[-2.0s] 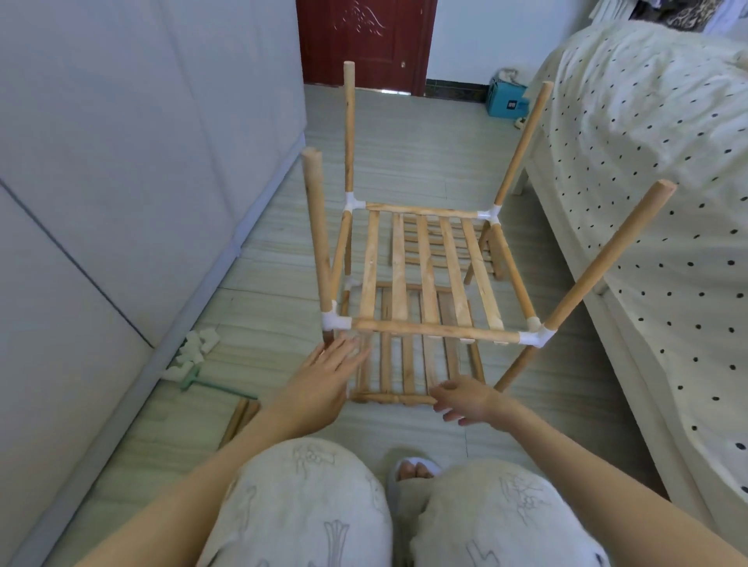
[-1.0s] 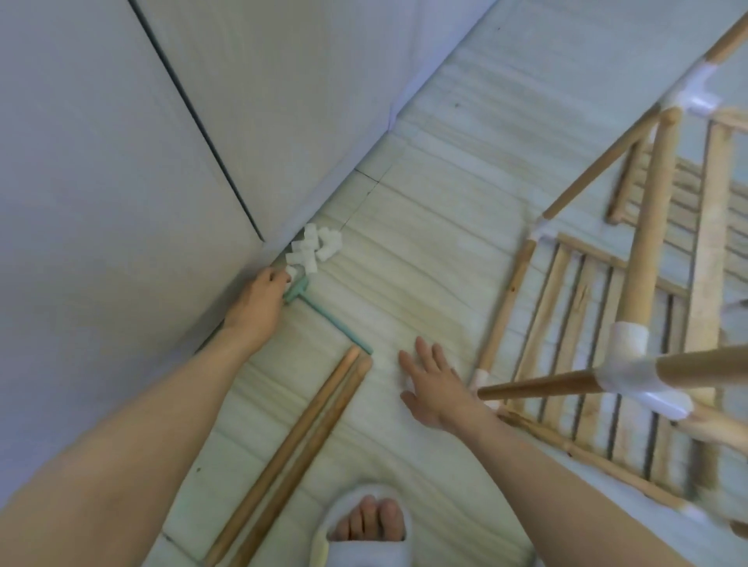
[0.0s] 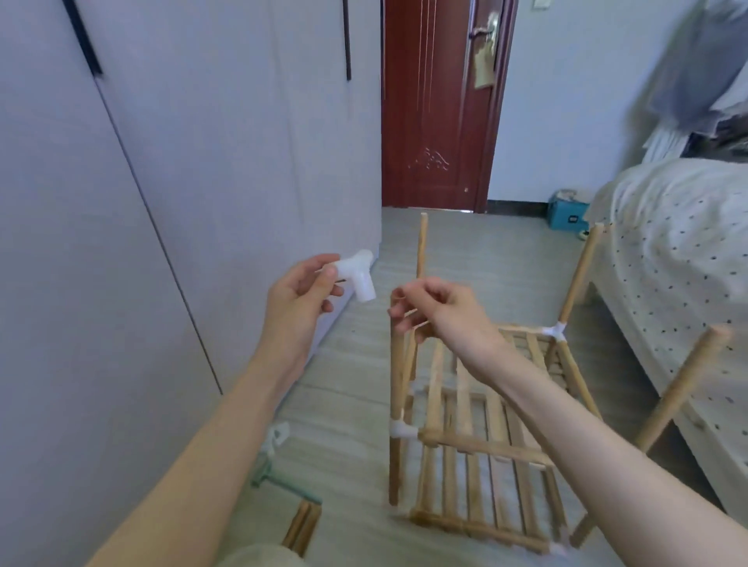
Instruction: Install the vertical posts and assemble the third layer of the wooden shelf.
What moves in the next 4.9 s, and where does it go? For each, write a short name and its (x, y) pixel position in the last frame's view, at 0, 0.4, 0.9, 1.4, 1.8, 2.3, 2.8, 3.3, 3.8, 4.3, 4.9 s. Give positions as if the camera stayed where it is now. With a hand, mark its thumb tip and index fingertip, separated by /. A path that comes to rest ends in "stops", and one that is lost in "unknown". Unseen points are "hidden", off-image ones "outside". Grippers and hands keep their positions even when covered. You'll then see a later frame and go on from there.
wooden shelf frame: (485, 397) (485, 397) (485, 397) (485, 397) (485, 397) (485, 397) (485, 397) (477, 393) (471, 399) (476, 392) (460, 374)
white plastic three-way connector: (356, 271) (422, 258) (405, 265) (405, 268) (403, 278) (404, 282) (404, 288) (396, 288) (367, 275) (359, 269) (340, 227)
left hand: (331, 268)/(340, 259) (402, 244)/(426, 236) (395, 240)/(415, 244) (401, 249)/(410, 241) (396, 264)/(404, 252) (397, 266)/(427, 283) (394, 278)/(414, 287) (392, 274)/(408, 285) (349, 256)/(365, 269) (353, 272)/(343, 256) (346, 329)/(333, 290)
right hand: (401, 286)/(391, 298) (442, 246)/(432, 247) (411, 260)/(421, 257) (412, 264)/(421, 262) (411, 276)/(420, 275) (414, 278)/(416, 277) (415, 285)/(417, 285) (406, 286)/(409, 285) (404, 314)/(401, 289) (454, 453)/(435, 418) (413, 396)/(393, 375)

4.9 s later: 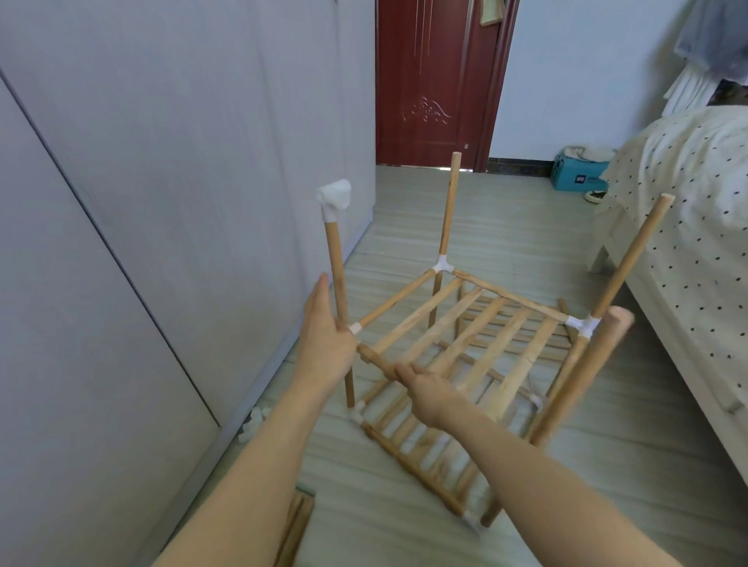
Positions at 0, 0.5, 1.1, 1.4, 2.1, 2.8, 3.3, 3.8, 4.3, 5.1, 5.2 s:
wooden shelf frame: (462, 351) (448, 347) (425, 331) (410, 330) (335, 327) (335, 327) (335, 327) (335, 327) (386, 320) (433, 370) (449, 380)
slatted wooden shelf panel: (520, 330) (520, 330) (520, 330) (520, 330) (520, 330) (520, 330) (538, 349) (592, 415) (623, 394) (646, 319) (658, 310)
left hand: (338, 319)/(322, 269) (342, 326)/(364, 289) (559, 452)/(589, 413) (502, 424)/(522, 378) (529, 441)/(549, 420) (545, 463)/(534, 422) (543, 461)/(534, 420) (516, 467)/(522, 454) (429, 391)/(434, 352) (442, 470)/(468, 467) (451, 486)/(478, 484)
right hand: (419, 392)/(394, 366) (463, 292)/(440, 286) (620, 380)/(592, 376) (572, 392)/(561, 375) (581, 413)/(579, 397) (558, 368)/(557, 349) (571, 380)/(569, 378) (569, 444)/(576, 451) (612, 367)/(607, 390) (675, 375)/(663, 404) (685, 365)/(669, 390)

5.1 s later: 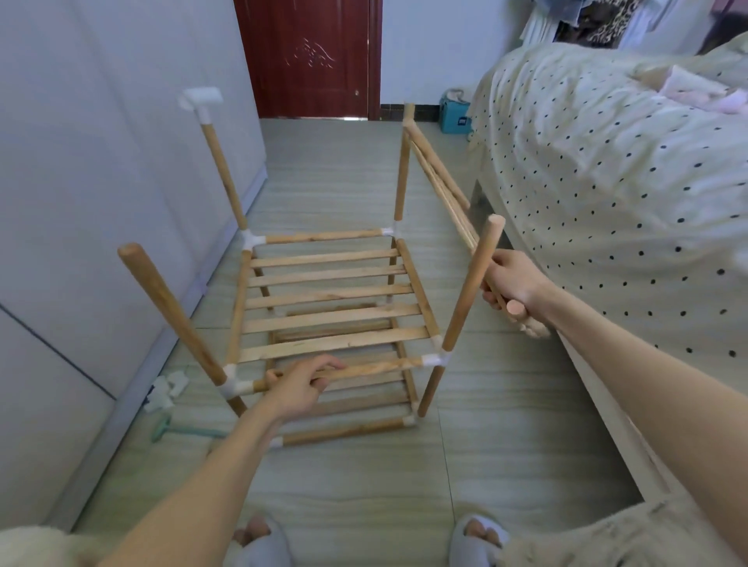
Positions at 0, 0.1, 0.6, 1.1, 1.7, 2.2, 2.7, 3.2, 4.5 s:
wooden shelf frame: (330, 304) (343, 309) (363, 333) (341, 348) (341, 348) (341, 348) (341, 348) (341, 348) (323, 299)
white plastic three-way connector: (200, 102) (200, 102) (200, 102) (200, 102) (200, 102) (200, 102) (200, 102) (200, 102) (184, 121)
slatted wooden shelf panel: (462, 216) (469, 208) (466, 100) (343, 64) (306, 149) (377, 158) (387, 200) (389, 203) (367, 199)
left hand: (328, 374)/(347, 365) (336, 384)/(356, 376) (349, 399)/(373, 388) (291, 109)/(297, 119) (241, 139)/(243, 104) (216, 104)/(218, 71) (269, 238)/(284, 237) (220, 202)/(234, 202) (179, 126)/(192, 124)
right hand: (477, 254)/(471, 277) (480, 243)/(476, 266) (483, 171)/(481, 199) (358, 175)/(376, 181) (324, 162)/(358, 115) (365, 165)/(366, 180) (378, 192)/(372, 204) (380, 196)/(374, 209) (352, 194)/(350, 207)

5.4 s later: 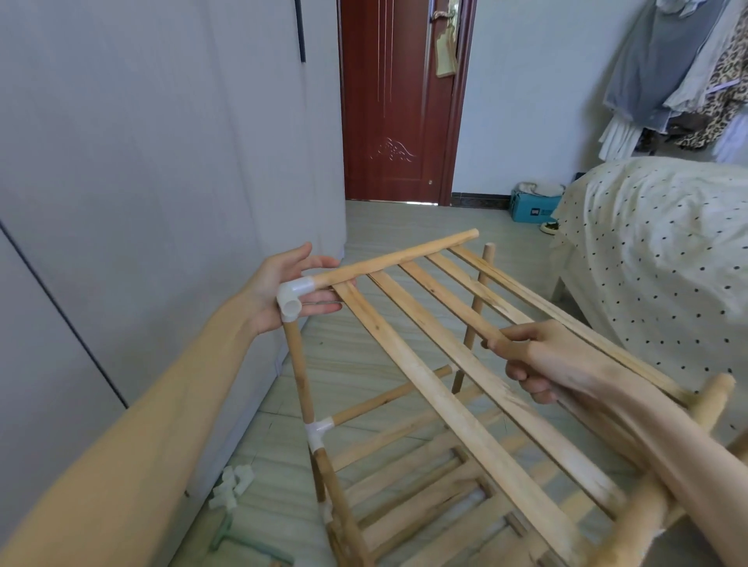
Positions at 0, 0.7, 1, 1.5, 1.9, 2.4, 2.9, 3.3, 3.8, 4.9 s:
wooden shelf frame: (438, 479) (477, 503) (500, 513) (521, 551) (513, 532) stops
white plastic three-way connector: (292, 298) (311, 328) (345, 379) (391, 453) (385, 441) (381, 438) (370, 442) (360, 450) (361, 444) outside
slatted wooden shelf panel: (497, 351) (525, 342) (535, 340) (554, 381) (557, 349) (566, 297) (574, 324) (585, 351) (584, 373) (580, 381)
left hand: (317, 245)/(339, 268) (319, 264)/(356, 284) (344, 291)/(379, 308) (382, 326)/(405, 334) (391, 330)/(399, 324) (382, 320)/(380, 316) (379, 321)/(384, 324) (377, 316)/(390, 312) (310, 296)/(362, 313) (340, 337)/(364, 373)
right hand: (486, 344)/(486, 366) (496, 318)/(498, 337) (519, 326)/(523, 336) (534, 373)/(538, 376) (544, 347)/(549, 343) (550, 284)/(555, 288) (569, 311)/(565, 305) (586, 330)/(575, 314) (587, 354)/(573, 337) (583, 375)/(581, 364)

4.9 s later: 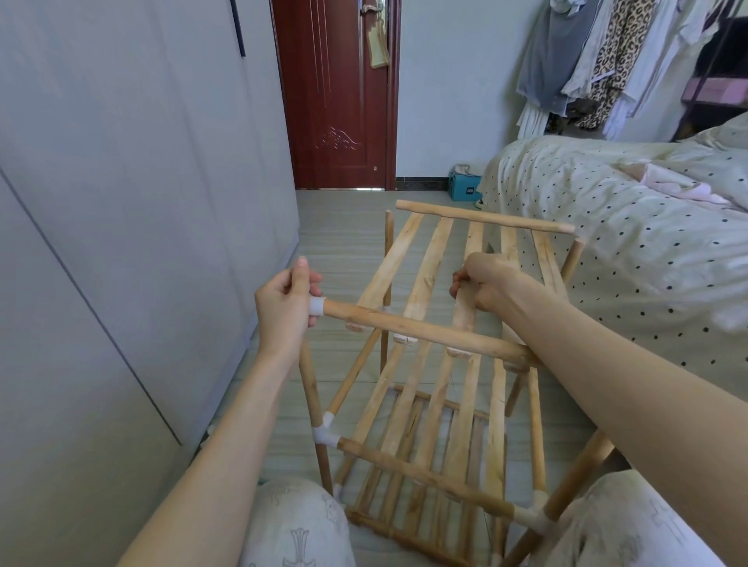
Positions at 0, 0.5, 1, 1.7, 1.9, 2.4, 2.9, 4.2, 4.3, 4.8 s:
wooden shelf frame: (432, 409) (432, 409) (432, 409) (431, 402) (422, 397) (422, 397) (422, 397) (401, 389) (405, 395) (410, 396)
white plastic three-way connector: (314, 306) (317, 308) (299, 286) (304, 267) (303, 266) (304, 269) (305, 272) (287, 214) stops
slatted wooden shelf panel: (465, 281) (459, 277) (454, 273) (451, 321) (443, 329) (447, 330) (465, 294) (413, 268) stops
left hand: (302, 258)/(320, 280) (311, 257)/(333, 277) (335, 279)/(288, 269) (327, 268)/(299, 259) (329, 267)/(300, 257) (281, 262)/(305, 257) (282, 260)/(307, 257) (323, 333)/(328, 318) (345, 364)/(354, 348) (430, 387)/(426, 392)

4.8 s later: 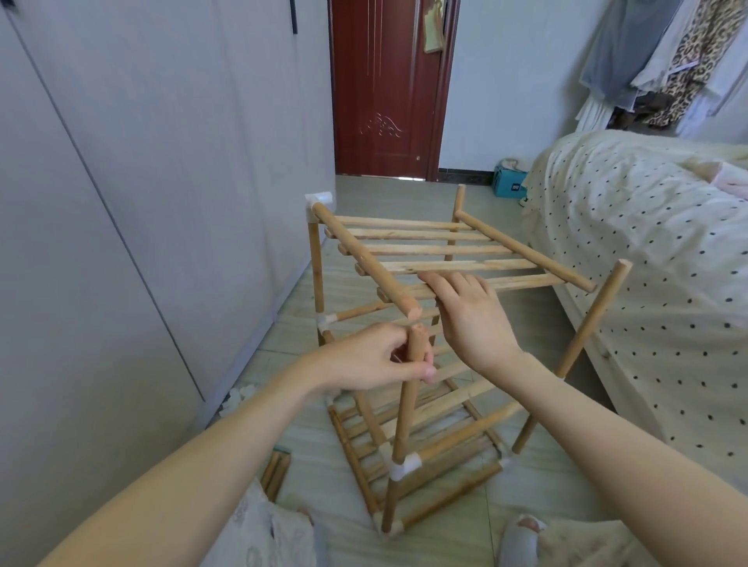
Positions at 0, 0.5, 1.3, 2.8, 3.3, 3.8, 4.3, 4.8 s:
wooden shelf frame: (421, 380) (389, 343) (397, 352) stops
slatted wooden shelf panel: (444, 254) (401, 243) (406, 236) stops
white plastic three-way connector: hidden hidden hidden (244, 380) (249, 240) (281, 208) (301, 221) (280, 227)
left hand: (439, 368)/(435, 374) (306, 303)/(306, 296) (237, 432)/(231, 420) (243, 380)/(240, 369) (251, 233)/(244, 226) (276, 204)/(267, 199) (308, 215)/(296, 198) (283, 215)/(275, 197)
right hand: (445, 302)/(425, 274) (397, 285)/(379, 247) (308, 352)/(310, 332) (312, 359)/(311, 335) (306, 286)/(297, 299) (301, 221)/(293, 239) (316, 203)/(301, 222) (317, 214)/(303, 224)

